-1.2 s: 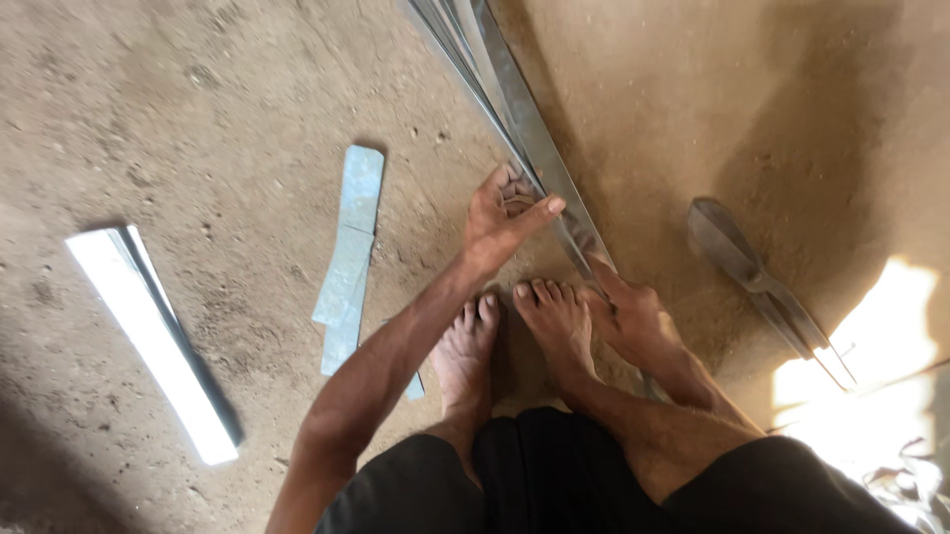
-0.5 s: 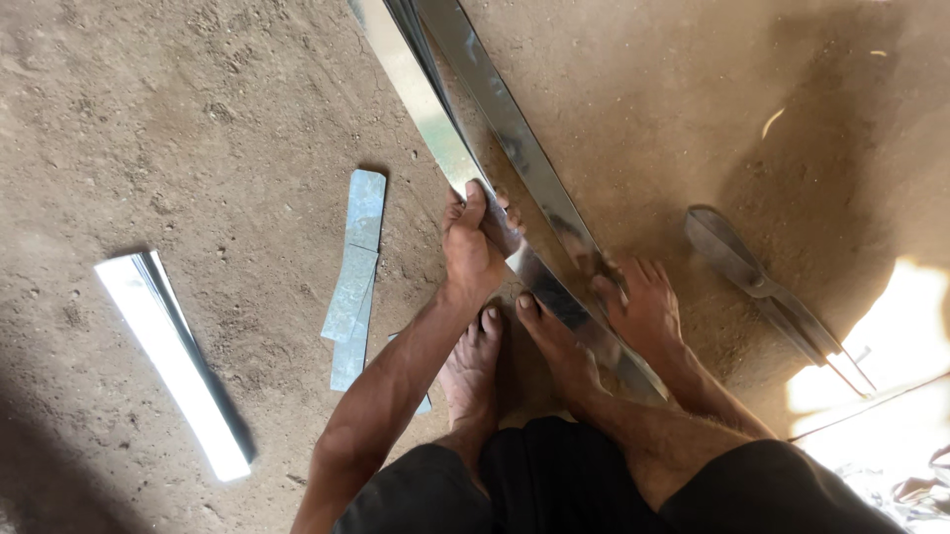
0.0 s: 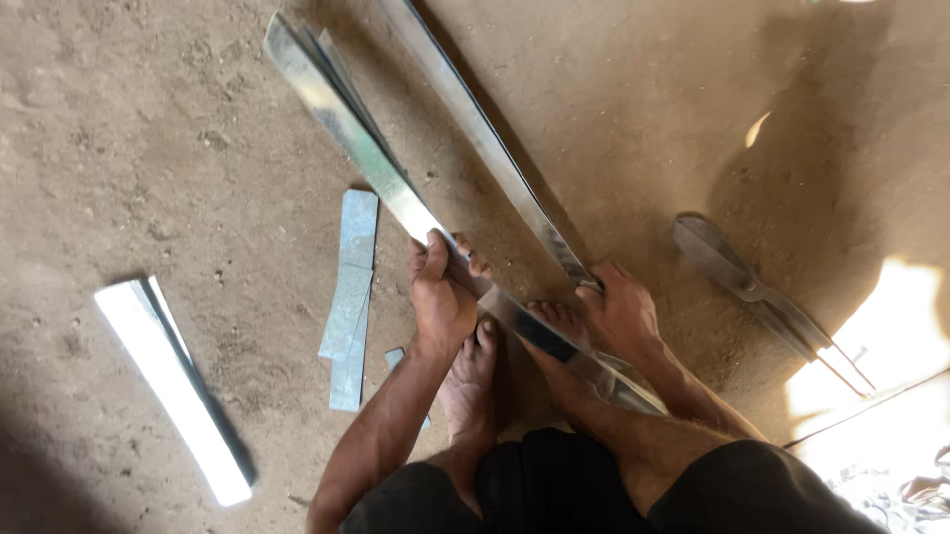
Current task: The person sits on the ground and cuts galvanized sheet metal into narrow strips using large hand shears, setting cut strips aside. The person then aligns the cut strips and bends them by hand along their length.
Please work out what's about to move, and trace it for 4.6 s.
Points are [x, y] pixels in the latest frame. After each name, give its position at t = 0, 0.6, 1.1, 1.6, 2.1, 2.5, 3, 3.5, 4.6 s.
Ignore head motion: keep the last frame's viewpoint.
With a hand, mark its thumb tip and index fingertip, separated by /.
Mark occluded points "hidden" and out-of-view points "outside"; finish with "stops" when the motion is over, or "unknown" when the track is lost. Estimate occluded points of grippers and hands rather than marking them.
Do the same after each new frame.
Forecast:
large metal hand shears: [757, 294] [757, 294] [757, 294] [757, 294] [757, 294] [745, 286] [604, 305] [550, 240] [513, 252]
bundle of galvanized strips: [445, 249] [448, 214] [688, 89] [667, 31] [614, 55] stops
bundle of longer galvanized strips: [512, 181] [897, 130] [789, 274] stops
short blue-grey metal template: [346, 311] [346, 311] [346, 311] [346, 311] [345, 308] [354, 295] [326, 282] [299, 277] [408, 275]
left hand: [433, 238]/[441, 238] [455, 201]/[461, 198] outside [409, 221]/[396, 186] [367, 314]/[324, 290] [366, 304]/[348, 292] [360, 285]/[317, 266] [322, 278]/[289, 266] [438, 281]/[415, 255]
right hand: [583, 288]/[596, 269] [809, 242]/[848, 230] [669, 210]/[662, 211] [618, 89]/[613, 98] [698, 242]/[743, 213] [753, 315]/[782, 298] [625, 297]/[645, 273] [539, 255]/[555, 262] [536, 124]/[612, 71]

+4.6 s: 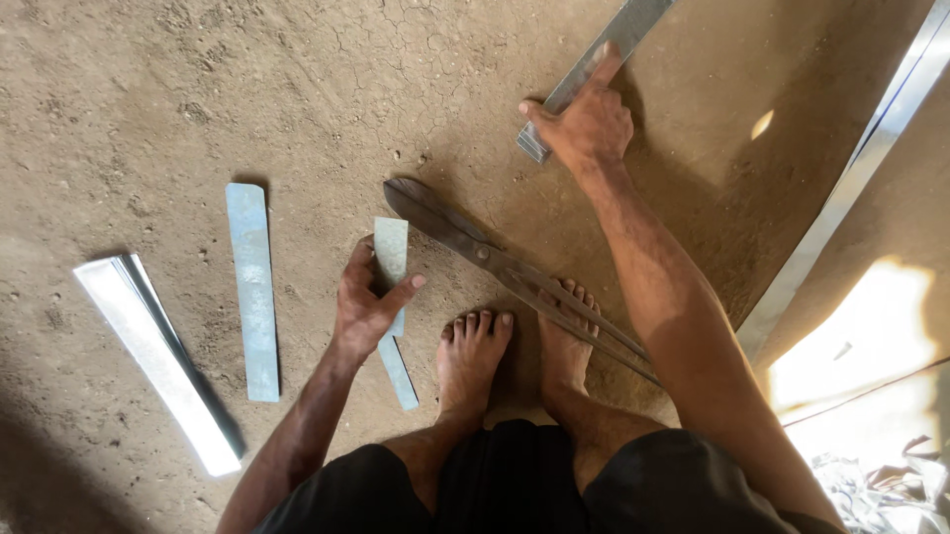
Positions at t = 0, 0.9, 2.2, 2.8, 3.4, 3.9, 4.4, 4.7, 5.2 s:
large metal hand shears: [502, 266] [502, 266] [502, 266] [492, 265] [517, 251] [520, 256] [517, 253] [502, 268] [481, 267]
bundle of galvanized strips: [620, 37] [627, 94] [542, 147] stops
short blue-grey metal template: [390, 270] [430, 207] [567, 221] [395, 188] [357, 194] [399, 218] [392, 226] [340, 229] [309, 226]
single galvanized strip: hidden hidden [594, 167] [439, 144] [404, 148] [461, 152] [458, 152] [461, 145] [453, 173]
left hand: [422, 276]/[399, 247] [451, 227]/[438, 173] [575, 225]/[563, 171] [399, 189]/[406, 148] [368, 187]/[375, 163] [408, 217]/[413, 179] [399, 221]/[405, 184] [368, 238]/[335, 190] [347, 228]/[288, 189]
right hand: [530, 110]/[614, 55] [626, 146]/[652, 129] [528, 293]/[552, 266] [588, 356]/[615, 333] [618, 357]/[620, 338] [617, 361]/[619, 348] [605, 351]/[625, 359] [594, 354]/[620, 338] [471, 155]/[446, 149]

